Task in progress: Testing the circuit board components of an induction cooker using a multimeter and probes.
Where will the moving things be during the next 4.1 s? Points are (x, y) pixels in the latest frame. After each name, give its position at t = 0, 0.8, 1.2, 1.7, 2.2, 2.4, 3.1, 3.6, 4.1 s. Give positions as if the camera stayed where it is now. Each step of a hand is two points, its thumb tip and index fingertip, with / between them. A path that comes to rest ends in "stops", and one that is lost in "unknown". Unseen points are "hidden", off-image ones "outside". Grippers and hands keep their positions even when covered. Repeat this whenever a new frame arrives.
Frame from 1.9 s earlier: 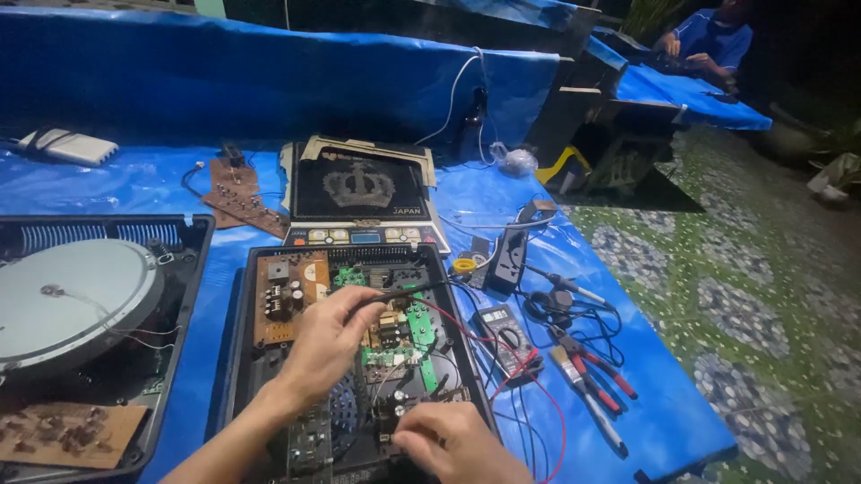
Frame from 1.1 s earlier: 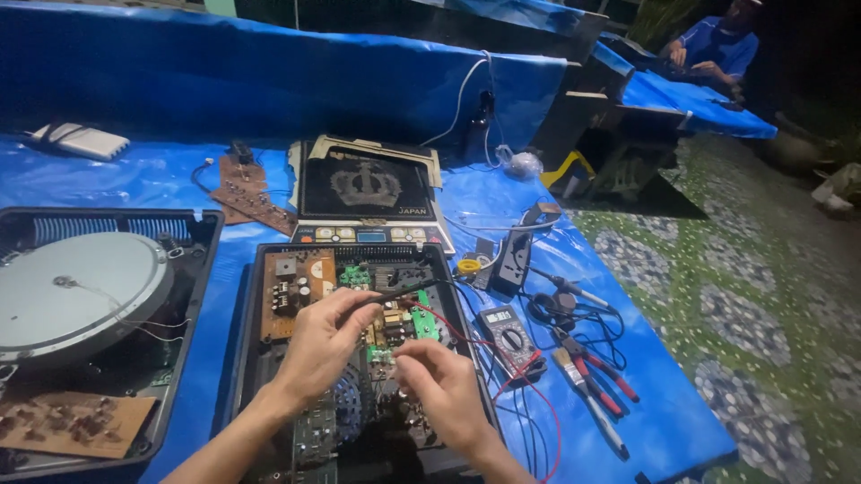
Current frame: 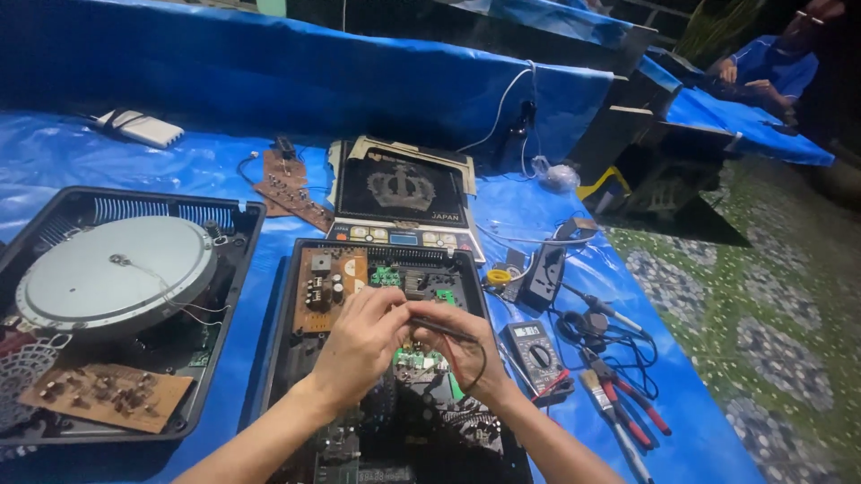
black multimeter probe: (425, 324) (375, 345) (360, 334) (380, 332) (387, 329) stops
red multimeter probe: (424, 332) (454, 295) (483, 289) (452, 303) (475, 302) (474, 312) (470, 315) (460, 315) (458, 312)
left hand: (409, 326)/(406, 315) (399, 343)/(407, 333) (380, 337)/(370, 334) (392, 335)/(399, 328) (392, 342)/(394, 325) stops
right hand: (416, 335)/(407, 305) (482, 293)/(472, 282) (522, 267)/(501, 282) (462, 302)/(456, 302) (477, 299)/(472, 304) (475, 307)/(471, 314) (469, 311)/(462, 315) (458, 311)/(450, 315) (460, 308)/(449, 312)

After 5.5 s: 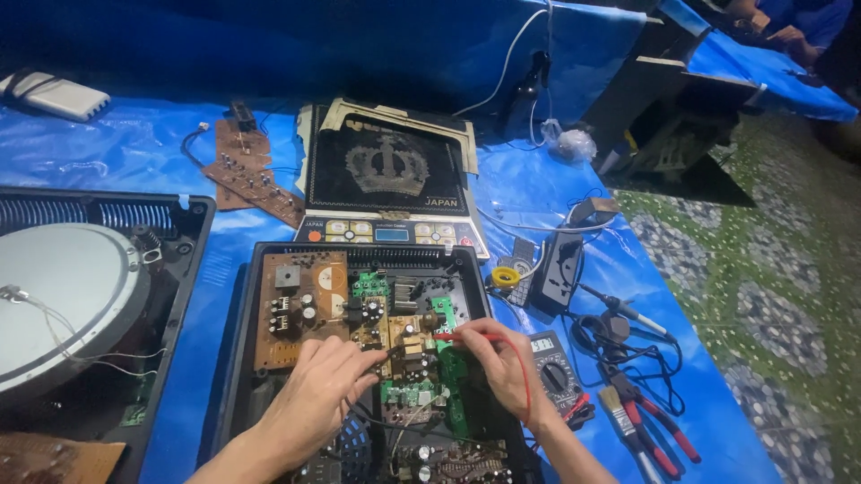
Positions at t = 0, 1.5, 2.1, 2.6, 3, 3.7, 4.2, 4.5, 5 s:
red multimeter probe: (463, 337) (478, 337) (481, 334) (475, 338) (475, 340) (475, 343) (481, 340) (481, 338) (475, 341)
right hand: (464, 333)/(450, 336) (480, 333)/(473, 342) (481, 330)/(472, 333) (473, 336)/(464, 344) (472, 335)/(466, 345) (475, 337)/(470, 347) (480, 333)/(474, 342) (482, 333)/(473, 339) (471, 337)/(466, 343)

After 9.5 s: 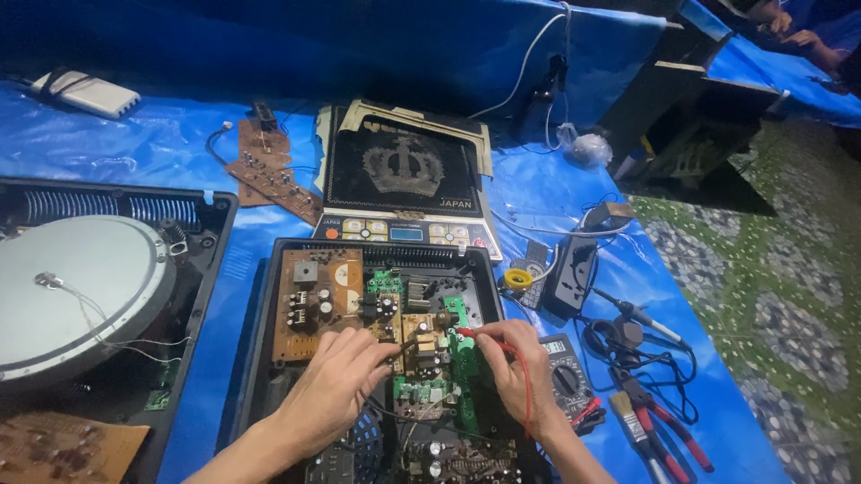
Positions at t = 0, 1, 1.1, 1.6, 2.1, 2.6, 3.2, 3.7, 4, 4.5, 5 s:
right hand: (481, 336)/(472, 338) (492, 334)/(487, 345) (493, 334)/(488, 346) (485, 338)/(482, 348) (490, 336)/(485, 344) (488, 333)/(481, 336) (491, 331)/(483, 336) (488, 333)/(480, 336) (495, 332)/(486, 342) stops

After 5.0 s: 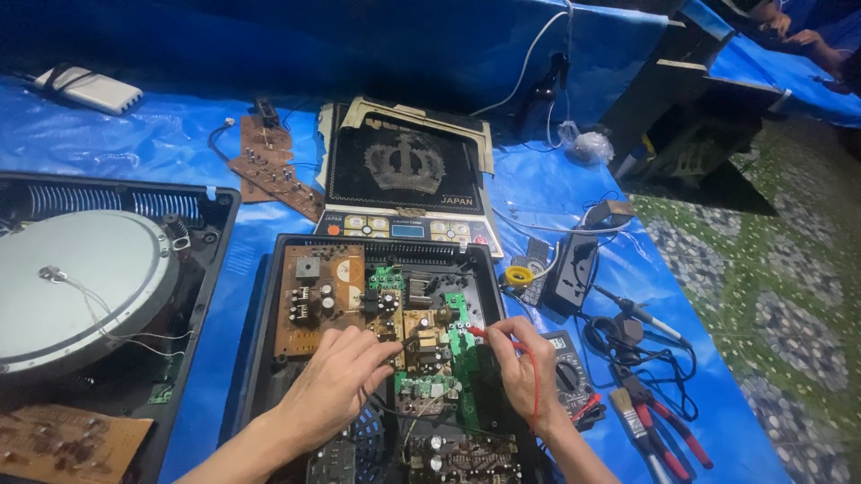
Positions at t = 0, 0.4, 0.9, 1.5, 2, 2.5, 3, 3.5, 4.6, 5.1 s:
black multimeter probe: (401, 348) (401, 348) (396, 353) (393, 356) (394, 355) (407, 337) (432, 349) stops
left hand: (392, 373)/(398, 349) (391, 373)/(399, 349) (391, 372)/(398, 355) (390, 367)/(394, 360) (390, 369)/(397, 355) (393, 367)/(402, 344) (434, 351)/(443, 342) (439, 356)/(444, 339) (435, 350)/(437, 338) (433, 351)/(437, 338)

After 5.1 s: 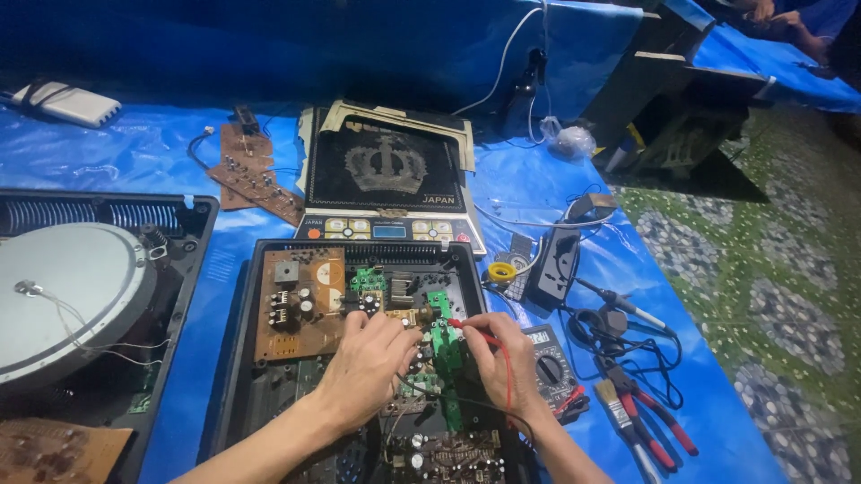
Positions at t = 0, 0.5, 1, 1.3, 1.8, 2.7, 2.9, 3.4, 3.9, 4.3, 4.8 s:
black multimeter probe: (410, 346) (411, 345) (403, 346) (400, 345) (362, 355) (358, 378) (348, 390) (344, 390) (341, 392) (342, 391) (370, 402)
left hand: (414, 350)/(417, 337) (415, 350)/(417, 337) (412, 345)/(413, 335) (412, 346)/(413, 334) (369, 359)/(372, 357) (359, 385)/(362, 377) (350, 396)/(356, 391) (348, 395)/(355, 388) (349, 398)/(357, 388) (348, 398)/(357, 385) (370, 412)/(377, 399)
right hand: (467, 329)/(463, 331) (468, 329)/(464, 331) (474, 329)/(469, 337) (476, 332)/(472, 341) (467, 334)/(466, 344) (461, 337)/(459, 342) (463, 338)/(459, 341) (464, 336)/(458, 342) (463, 336)/(460, 341) (461, 340)/(457, 342) (459, 345)/(457, 350)

